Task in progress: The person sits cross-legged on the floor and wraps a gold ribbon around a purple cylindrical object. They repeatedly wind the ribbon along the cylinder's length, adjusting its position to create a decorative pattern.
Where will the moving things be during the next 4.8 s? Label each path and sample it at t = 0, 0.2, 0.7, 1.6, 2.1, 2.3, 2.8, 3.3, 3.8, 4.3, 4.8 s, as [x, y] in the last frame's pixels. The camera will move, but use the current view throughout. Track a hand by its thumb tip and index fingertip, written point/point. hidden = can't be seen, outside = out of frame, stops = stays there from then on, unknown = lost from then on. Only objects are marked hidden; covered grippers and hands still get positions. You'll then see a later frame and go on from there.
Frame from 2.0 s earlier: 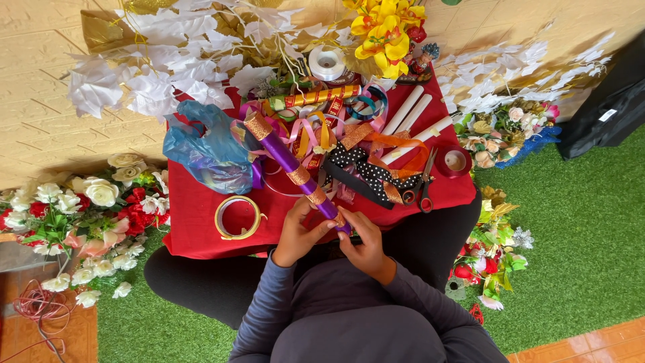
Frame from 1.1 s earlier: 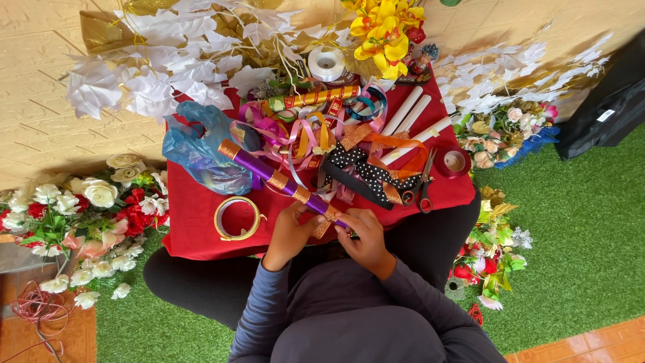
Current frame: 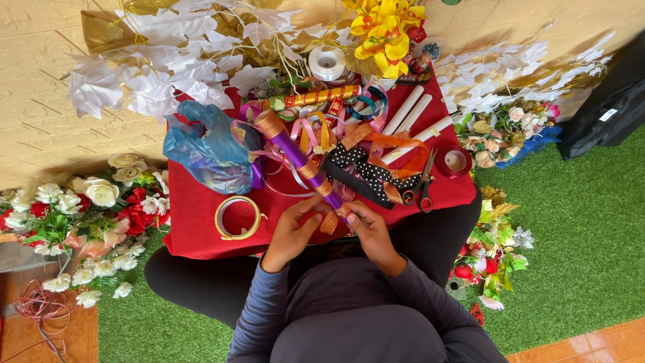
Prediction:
purple cylinder with gold bands: [305, 168] [319, 163] [306, 164] [307, 168] [301, 176] [288, 183] [272, 186] [264, 196] [266, 195] [268, 198] [265, 209]
short gold glitter ribbon strip: [336, 217] [343, 212] [345, 210] [341, 214] [338, 221] [340, 214] [324, 233] [321, 251] [325, 231] hidden hidden
left hand: [326, 216]/[331, 198] [327, 216]/[332, 195] [343, 214]/[337, 198] [334, 212]/[332, 199] [326, 214]/[330, 202] [323, 215]/[325, 201] [319, 206]/[305, 202] [315, 207]/[302, 206] [319, 208]/[306, 217] [325, 207]/[305, 227] [322, 197]/[309, 206]
right hand: [348, 215]/[339, 207] [352, 213]/[340, 206] [347, 216]/[341, 203] [337, 221]/[343, 206] [350, 216]/[342, 189] [346, 214]/[348, 185] [331, 249]/[333, 231] [325, 247]/[317, 247] [330, 230]/[323, 233] [334, 233]/[325, 233] [331, 228]/[325, 233]

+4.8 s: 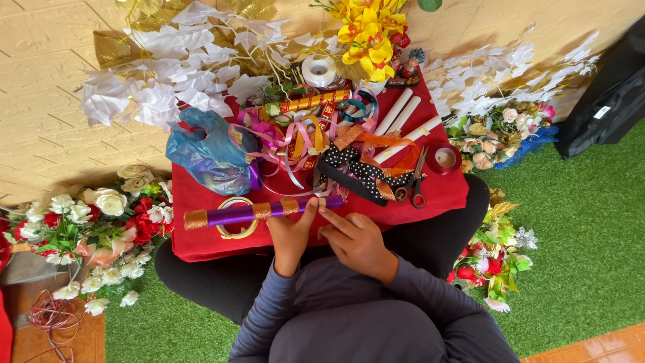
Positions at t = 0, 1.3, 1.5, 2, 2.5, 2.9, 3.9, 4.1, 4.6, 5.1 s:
purple cylinder with gold bands: [264, 211] [278, 208] [278, 208] [279, 207] [276, 206] [281, 204] [287, 207] [288, 207] [290, 220] [284, 215]
short gold glitter ribbon strip: hidden [340, 209] [340, 210] [340, 210] [335, 212] [338, 217] [344, 215] [345, 216] [349, 220] [344, 213]
left hand: [319, 198]/[306, 207] [332, 210]/[317, 207] [335, 209]/[319, 207] [333, 219]/[315, 213] [330, 217]/[312, 215] [341, 215]/[316, 213] [342, 217]/[317, 205] [343, 219]/[319, 208] [349, 223]/[331, 217] [344, 218]/[327, 211]
right hand: [326, 226]/[321, 231] [336, 216]/[341, 207] [337, 216]/[342, 208] [336, 217]/[341, 209] [364, 198]/[352, 208] [337, 201]/[333, 207] [345, 204]/[348, 203] [346, 202]/[349, 203] [346, 203]/[348, 198] [341, 222]/[341, 201]

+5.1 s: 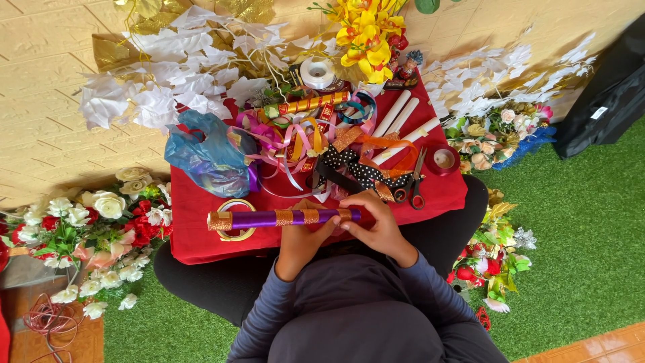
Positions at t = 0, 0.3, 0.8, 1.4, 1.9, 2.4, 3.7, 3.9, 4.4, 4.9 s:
purple cylinder with gold bands: [284, 217] [284, 213] [284, 212] [283, 212] [282, 211] [286, 211] [290, 185] [290, 188] [292, 188] [297, 183]
left hand: [343, 219]/[327, 213] [341, 220]/[325, 216] [339, 216]/[325, 212] [340, 211]/[329, 207] [339, 211]/[326, 208] [340, 216]/[328, 207] [345, 220]/[324, 190] [344, 220]/[324, 189] [345, 220]/[338, 217] [347, 221]/[337, 216]
right hand: [340, 224]/[340, 203] [335, 226]/[336, 204] [346, 220]/[347, 199] [333, 225]/[340, 206] [337, 218]/[340, 202] [336, 220]/[341, 205] [350, 221]/[350, 195] [350, 223]/[351, 199] [354, 221]/[352, 201] [358, 220]/[356, 203]

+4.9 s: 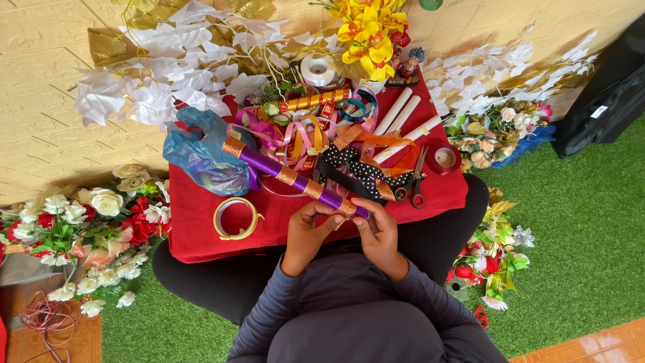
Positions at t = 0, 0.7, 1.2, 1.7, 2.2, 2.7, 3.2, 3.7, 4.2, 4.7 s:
purple cylinder with gold bands: [295, 180] [294, 175] [289, 179] [293, 175] [301, 166] [296, 172] [298, 171] [293, 176] [300, 176] [300, 174]
short gold glitter ribbon strip: [347, 208] [348, 209] [344, 212] [344, 214] [343, 212] [339, 214] [341, 212] [339, 218] stops
left hand: [346, 219]/[336, 214] [342, 217]/[335, 213] [341, 217]/[333, 211] [336, 215]/[324, 210] [336, 215]/[334, 206] [340, 220]/[334, 205] [327, 213]/[324, 196] [327, 207]/[326, 188] [333, 214]/[331, 192] [338, 224]/[327, 187]
right hand: [357, 218]/[355, 201] [359, 213]/[352, 200] [360, 212]/[348, 201] [360, 215]/[347, 201] [348, 221]/[350, 202] [340, 225]/[351, 197] [346, 221]/[350, 200] [348, 221]/[344, 211] [357, 223]/[348, 210] [357, 228]/[349, 211]

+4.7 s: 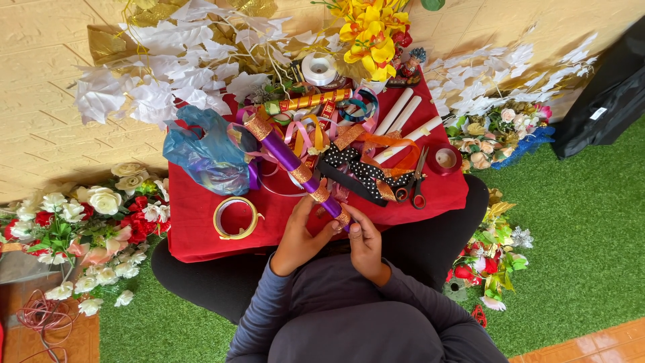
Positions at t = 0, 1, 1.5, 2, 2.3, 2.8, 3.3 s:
purple cylinder with gold bands: [300, 173] [299, 172] [295, 177] [298, 177] [292, 178] [292, 172] [286, 178]
short gold glitter ribbon strip: [343, 218] [337, 216] [332, 225] [341, 213] [339, 217] [341, 210] [344, 204]
left hand: [338, 224]/[328, 186] [338, 221]/[324, 184] [320, 209]/[323, 189] [319, 206]/[318, 199] [319, 206]/[316, 197] [312, 202]/[307, 194] [316, 203]/[309, 196]
right hand: [357, 227]/[348, 211] [360, 229]/[356, 211] [346, 227]/[344, 212] [354, 212]/[345, 206] [346, 214]/[332, 209] [340, 220]/[320, 216] [339, 208]/[342, 189]

